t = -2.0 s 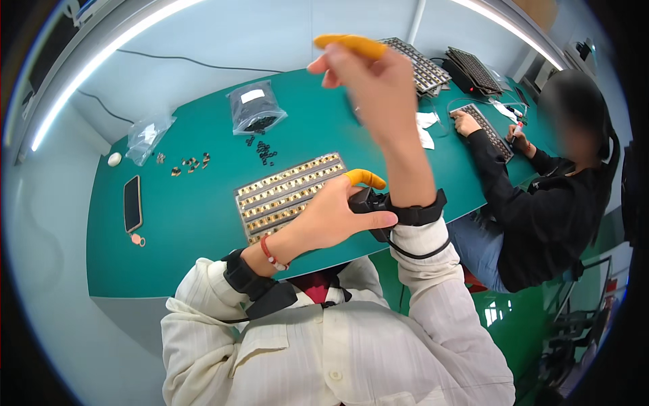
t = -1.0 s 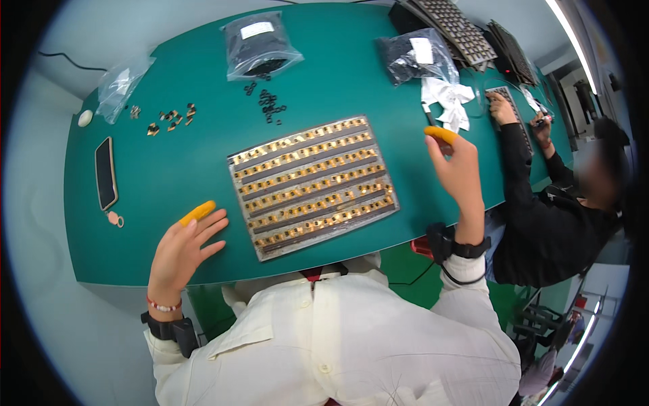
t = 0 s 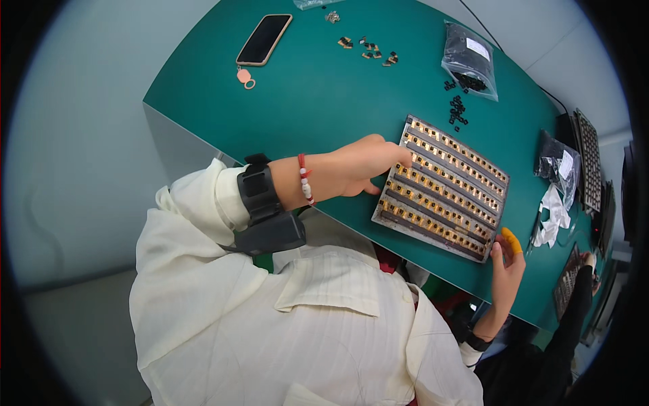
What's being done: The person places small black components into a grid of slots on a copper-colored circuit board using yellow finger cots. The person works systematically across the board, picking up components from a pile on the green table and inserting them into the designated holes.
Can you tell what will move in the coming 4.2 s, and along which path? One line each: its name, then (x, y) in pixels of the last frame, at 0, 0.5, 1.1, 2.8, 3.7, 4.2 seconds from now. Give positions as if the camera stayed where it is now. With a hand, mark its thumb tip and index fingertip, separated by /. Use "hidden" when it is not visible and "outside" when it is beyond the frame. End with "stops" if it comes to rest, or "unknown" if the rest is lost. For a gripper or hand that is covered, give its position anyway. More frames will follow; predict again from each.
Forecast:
metal tray of copper-colored circuits: (444, 189) (437, 198) (423, 196) (445, 201) (426, 204) (426, 196)
left hand: (412, 163)/(402, 166) (377, 171)/(392, 156) (364, 146)/(389, 138) (381, 147)/(406, 146) (380, 175)/(400, 159) (386, 149)/(372, 165)
right hand: (497, 244)/(504, 230) (491, 241)/(497, 227) (537, 215)/(535, 216) (487, 260)/(510, 212) (521, 229)/(532, 210) (479, 147)/(482, 138)

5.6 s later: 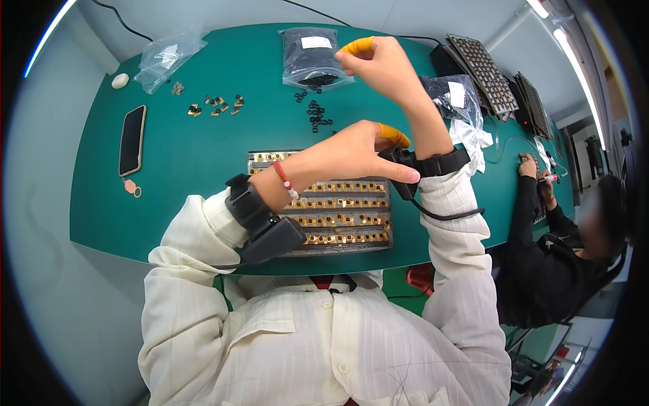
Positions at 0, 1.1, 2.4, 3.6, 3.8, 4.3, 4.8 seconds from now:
left hand: (416, 182)/(406, 152) (385, 107)/(370, 100) (335, 14)/outside (282, 140)/(278, 129) (307, 141)/(294, 132) (299, 132)/(293, 128) (304, 134)/(297, 128)
right hand: (336, 58)/(342, 56) (382, 43)/(379, 43) (261, 184)/(264, 166) (373, 135)/(375, 127) (355, 144)/(356, 133) (338, 137)/(341, 131) (343, 134)/(343, 126)

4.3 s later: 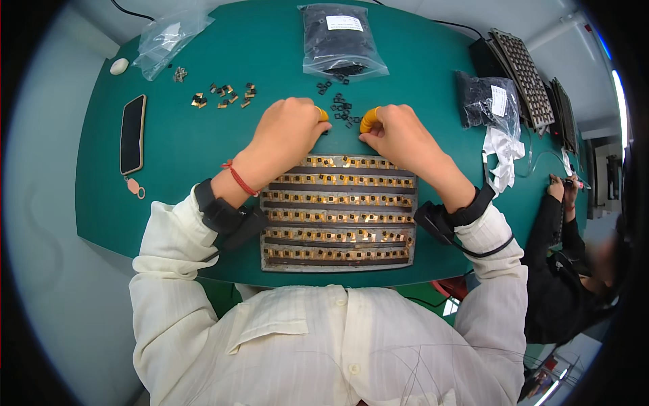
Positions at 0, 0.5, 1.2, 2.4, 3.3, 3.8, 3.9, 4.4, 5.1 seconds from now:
small black component: (361, 133) (365, 134) (408, 164) (409, 172) hidden hidden hidden hidden hidden
small black component: hidden (328, 126) (293, 132) (280, 159) hidden hidden hidden hidden hidden
small black component: hidden hidden hidden hidden hidden hidden (319, 124) (323, 120) (297, 137)
left hand: (321, 128)/(314, 122) (326, 132)/(318, 123) (289, 137)/(283, 129) (277, 164)/(270, 158) (313, 123)/(302, 114) (316, 126)/(309, 120) (306, 122)/(300, 116) (320, 124)/(312, 116) (293, 139)/(291, 129)
right hand: (365, 137)/(368, 129) (371, 135)/(371, 125) (412, 168)/(415, 162) (412, 178)/(427, 183) (407, 149)/(412, 137) (359, 125)/(364, 116) (362, 131)/(366, 124) (389, 126)/(388, 119) (375, 134)/(379, 127)

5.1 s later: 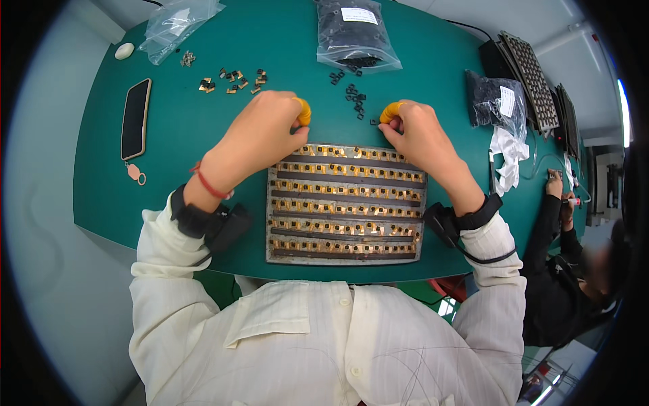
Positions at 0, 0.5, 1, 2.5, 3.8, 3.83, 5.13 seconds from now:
small black component: (381, 124) (425, 159) (408, 161) hidden hidden hidden hidden
small black component: (306, 127) (296, 149) hidden hidden hidden hidden hidden
left hand: (302, 129)/(300, 118) (295, 153)/(285, 149) (307, 166)/(279, 171) (169, 98)/(143, 92) (119, 116)/(104, 119) (120, 116)/(105, 119) (319, 122)/(313, 110)
right hand: (385, 127)/(390, 120) (426, 163)/(428, 157) (412, 170)/(422, 173) (382, 119)/(385, 114) (392, 122)/(394, 114) (392, 122)/(395, 114) (400, 133)/(399, 124)

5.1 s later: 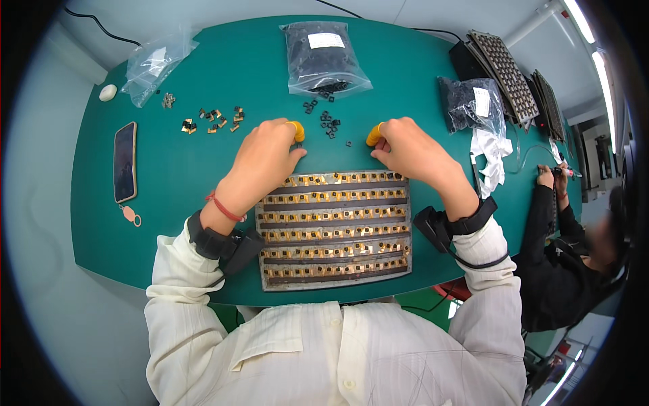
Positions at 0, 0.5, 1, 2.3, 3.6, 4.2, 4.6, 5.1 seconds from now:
small black component: (371, 149) (350, 142) (354, 144) (382, 184) hidden hidden hidden hidden
small black component: hidden hidden hidden hidden (301, 148) (296, 156) (306, 175) hidden
small black component: hidden hidden hidden hidden (340, 138) (341, 137) (349, 144) (374, 174)
left hand: (299, 151)/(293, 140) (297, 148)/(291, 141) (281, 180)/(279, 173) (301, 180)/(282, 182) (294, 151)/(289, 138) (294, 158)/(290, 150) (301, 182)/(297, 176) (314, 193)/(288, 200)
right hand: (379, 152)/(377, 143) (355, 143)/(357, 133) (360, 145)/(359, 136) (385, 189)/(405, 195) (348, 137)/(349, 132) (343, 140)/(349, 132) (355, 145)/(356, 137) (378, 178)/(385, 175)

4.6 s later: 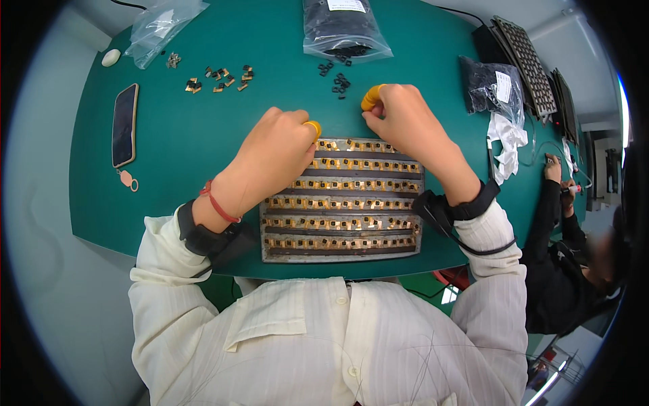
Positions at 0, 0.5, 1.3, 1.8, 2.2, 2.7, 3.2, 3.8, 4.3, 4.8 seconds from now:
handful of small black components: hidden hidden hidden hidden (342, 51) (347, 74) (335, 87) (326, 88) stops
small black component: (364, 112) (388, 146) hidden hidden hidden hidden hidden hidden hidden hidden
left hand: (310, 147)/(306, 141) (324, 160)/(295, 166) (365, 98)/(327, 76) (349, 114)/(310, 88) (340, 105)/(297, 87) (349, 107)/(314, 79) (292, 107)/(293, 87) (312, 110)/(301, 101) (287, 117)/(284, 111) (295, 122)/(290, 114)
right hand: (371, 113)/(372, 105) (392, 150)/(400, 148) (388, 91)/(386, 85) (323, 26)/(325, 1) (325, 46)/(325, 25) (372, 76)/(357, 68) (368, 79)/(370, 80) (379, 119)/(381, 107) (368, 114)/(369, 106) (363, 120)/(364, 113)

